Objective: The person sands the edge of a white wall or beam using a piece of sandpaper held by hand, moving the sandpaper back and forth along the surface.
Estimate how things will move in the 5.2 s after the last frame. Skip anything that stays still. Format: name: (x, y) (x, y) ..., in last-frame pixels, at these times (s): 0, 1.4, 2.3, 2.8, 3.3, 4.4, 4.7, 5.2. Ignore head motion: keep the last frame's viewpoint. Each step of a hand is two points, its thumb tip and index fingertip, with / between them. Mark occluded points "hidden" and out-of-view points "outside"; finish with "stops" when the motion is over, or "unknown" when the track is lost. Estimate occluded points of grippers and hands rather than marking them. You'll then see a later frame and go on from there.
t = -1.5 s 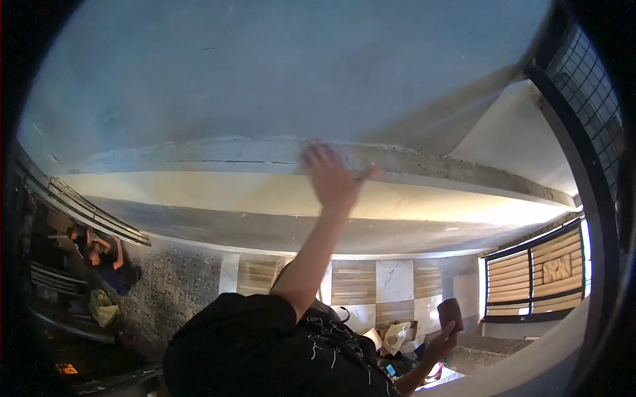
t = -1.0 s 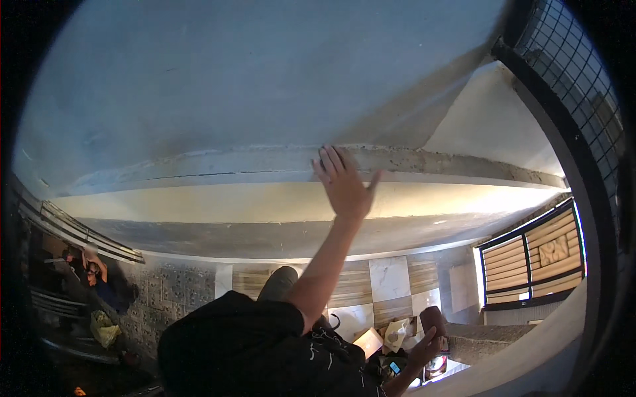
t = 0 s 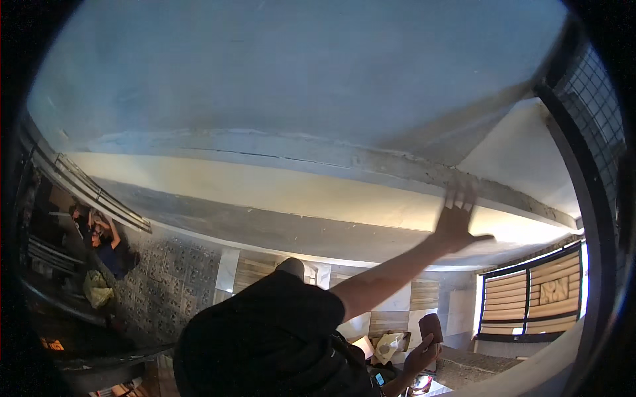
reddish-brown sandpaper: (430, 330) (423, 321) (410, 299) (412, 268) (422, 290) (412, 280) (421, 269) (426, 177)
left hand: (481, 227)/(460, 180) (350, 192)/(342, 154) (155, 148)/(142, 151) (361, 189)/(335, 156) (361, 174)/(327, 143) (295, 150)/(278, 133) (197, 103)/(165, 112) (201, 97)/(166, 109)
right hand: (430, 334)/(429, 335) (424, 328)/(423, 325) (414, 306)/(412, 303) (415, 281)/(414, 277) (422, 300)/(422, 297) (414, 291)/(412, 287) (417, 282)/(419, 278) (416, 192)/(418, 184)

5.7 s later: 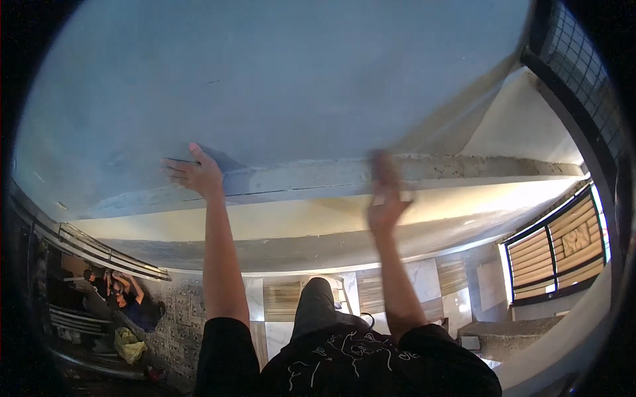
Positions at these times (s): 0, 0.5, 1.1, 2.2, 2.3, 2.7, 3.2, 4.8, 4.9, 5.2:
reddish-brown sandpaper: (384, 171) (373, 171) (406, 170) (435, 168) (422, 167) (413, 167) (380, 169) (324, 188) (328, 194) (386, 256)
left hand: (193, 144)/(161, 164) (188, 150)/(159, 166) (179, 150)/(151, 170) (183, 151)/(154, 169) (187, 149)/(156, 166) (185, 154)/(155, 171) unknown
right hand: (381, 186)/(383, 167) (372, 186)/(377, 168) (408, 184)/(410, 177) (421, 181)/(422, 168) (413, 183)/(416, 170) (407, 180)/(410, 173) (387, 186)/(389, 178) (341, 204)/(342, 200) (335, 213)/(335, 206) (387, 268)/(387, 265)

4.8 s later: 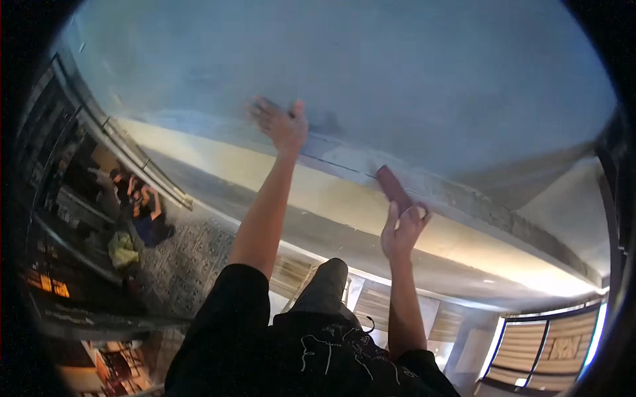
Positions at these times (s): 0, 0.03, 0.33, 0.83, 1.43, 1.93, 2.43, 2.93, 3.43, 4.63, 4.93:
reddish-brown sandpaper: (394, 189) (395, 196) (415, 276) (390, 270) (325, 283) (316, 288) (295, 276) (340, 272) (464, 284) (514, 237) (406, 240)
left hand: (303, 101)/(257, 98) (301, 102)/(256, 99) (293, 99)/(251, 98) (284, 141)/(273, 129) (325, 293)/(321, 271) (317, 294)/(322, 286) (291, 255)/(299, 253) (329, 253)/(336, 244) (363, 183)/(354, 151) (360, 193)/(346, 167) (379, 192)/(365, 160)
right hand: (402, 209)/(405, 207) (394, 215)/(397, 208) (411, 287)/(411, 285) (390, 277)/(394, 274) (334, 285)/(336, 281) (340, 285)/(338, 293) (301, 275)/(299, 266) (330, 276)/(329, 268) (462, 283)/(467, 274) (509, 235)/(510, 226) (418, 233)/(411, 232)

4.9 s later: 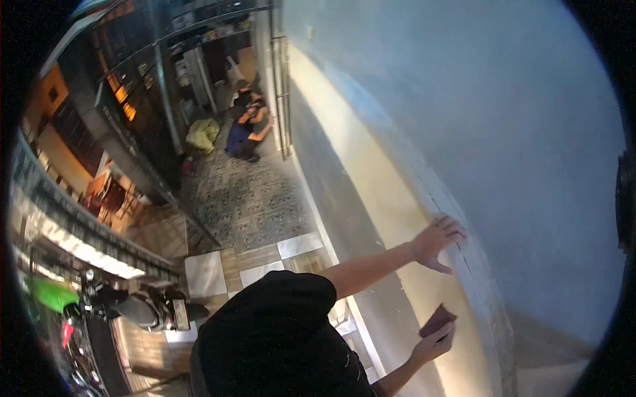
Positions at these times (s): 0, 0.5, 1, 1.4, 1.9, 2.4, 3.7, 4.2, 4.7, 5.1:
reddish-brown sandpaper: (437, 322) (405, 330) (355, 293) (281, 163) (357, 112) (359, 112) (365, 121) (396, 163) (393, 157) (398, 224)
left hand: (450, 273)/(460, 243) (421, 320)/(439, 296) (361, 295)/(355, 291) (283, 169)/(285, 166) (360, 120)/(364, 102) (378, 126)/(370, 113) (381, 133)/(380, 128) (390, 161)/(393, 159) (393, 154)/(397, 158) (398, 204)/(399, 209)
right hand: (450, 323)/(445, 320) (427, 321)/(416, 334) (381, 306)/(382, 303) (473, 277)/(478, 273) (480, 242)/(484, 245) (478, 249)/(484, 255) (478, 251)/(483, 255) (463, 243)/(466, 242) (449, 229)/(455, 233) (412, 234)/(429, 231)

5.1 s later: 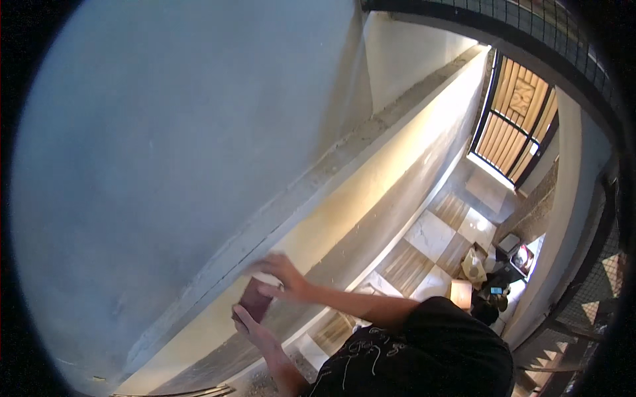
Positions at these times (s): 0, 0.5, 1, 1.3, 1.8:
reddish-brown sandpaper: (254, 300) (351, 235) (379, 129) (419, 103) (353, 157)
left hand: (234, 307)/(239, 300) (258, 260)/(241, 255) (259, 252)/(233, 254) (258, 254)/(234, 255) (254, 263)/(228, 263)
right hand: (260, 287)/(253, 267) (359, 239)/(353, 244) (384, 140)/(378, 129) (421, 108)/(419, 103) (362, 167)/(359, 150)

